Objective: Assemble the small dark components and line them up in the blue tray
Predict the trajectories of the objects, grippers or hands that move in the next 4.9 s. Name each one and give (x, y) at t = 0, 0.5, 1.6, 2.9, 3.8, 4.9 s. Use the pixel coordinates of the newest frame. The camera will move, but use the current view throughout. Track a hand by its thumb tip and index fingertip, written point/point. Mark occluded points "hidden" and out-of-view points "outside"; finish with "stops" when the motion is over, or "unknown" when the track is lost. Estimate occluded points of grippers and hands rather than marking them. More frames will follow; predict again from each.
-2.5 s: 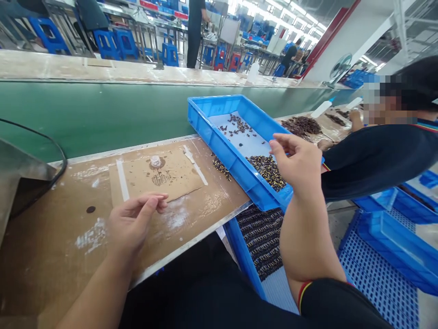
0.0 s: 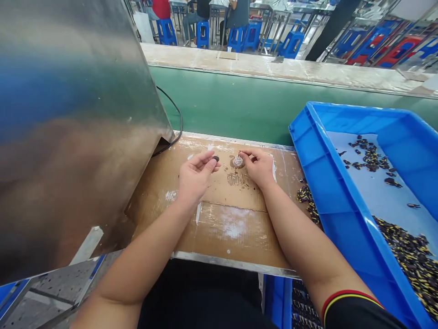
black and yellow component: (240, 155) (243, 166) (243, 178) (233, 184) (235, 182) outside
dark round shell piece: (216, 159) (222, 170) (231, 177) (229, 180) (234, 181) outside
left hand: (218, 161)/(214, 155) (224, 169)/(220, 170) (231, 180)/(227, 177) (230, 181)/(223, 185) (236, 188)/(234, 184) unknown
right hand: (242, 154)/(240, 153) (245, 162)/(244, 159) (248, 174)/(244, 174) (237, 191)/(235, 187) (241, 191)/(236, 187) outside

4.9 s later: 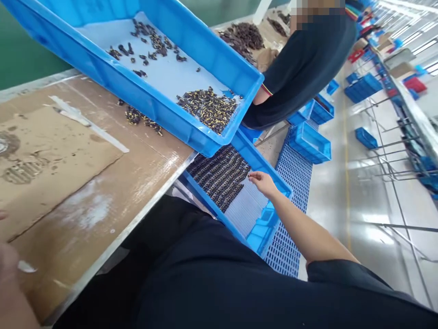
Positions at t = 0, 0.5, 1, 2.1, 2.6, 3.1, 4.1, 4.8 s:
black and yellow component: (248, 175) (245, 180) (243, 184) hidden hidden hidden hidden hidden
dark round shell piece: (248, 175) (245, 180) (243, 184) hidden hidden hidden hidden hidden
black and yellow component: hidden hidden hidden hidden (90, 134) outside outside outside
right hand: (245, 178)/(245, 176) (241, 182)/(244, 179) (243, 183)/(244, 187) unknown

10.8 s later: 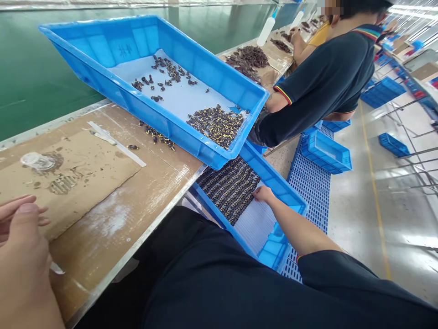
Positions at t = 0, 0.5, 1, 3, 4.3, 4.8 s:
black and yellow component: hidden hidden hidden (20, 161) outside outside

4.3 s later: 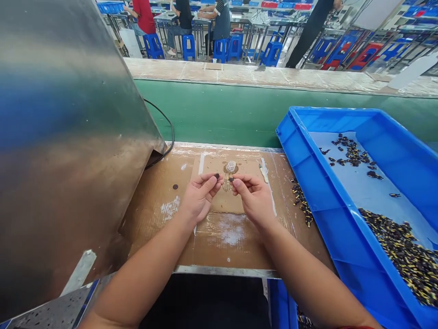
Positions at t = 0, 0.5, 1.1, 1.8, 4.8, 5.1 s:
black and yellow component: (231, 180) (227, 188) (226, 188) (230, 184) hidden hidden
dark round shell piece: (217, 176) (219, 182) (224, 185) (228, 184) hidden hidden
left hand: (218, 179)/(214, 178) (219, 183)/(218, 186) (224, 187)/(219, 188) (228, 192)/(229, 185) (234, 197)/(234, 188) (229, 255)/(229, 259)
right hand: (233, 182)/(231, 178) (230, 196)/(229, 191) (230, 195)/(227, 190) (236, 192)/(233, 192) outside (297, 239)/(285, 232)

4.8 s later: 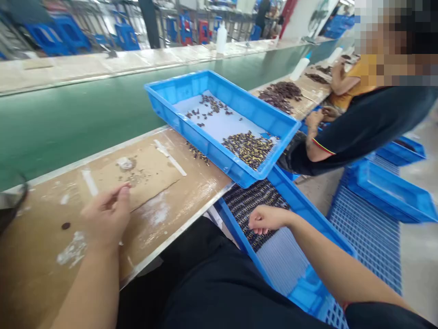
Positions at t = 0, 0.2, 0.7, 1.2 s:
left hand: (128, 189)/(125, 182) (122, 234)/(125, 237) unknown
right hand: (248, 227)/(253, 231) (191, 181)/(188, 183) (201, 152)/(201, 135) (209, 156)/(204, 143)

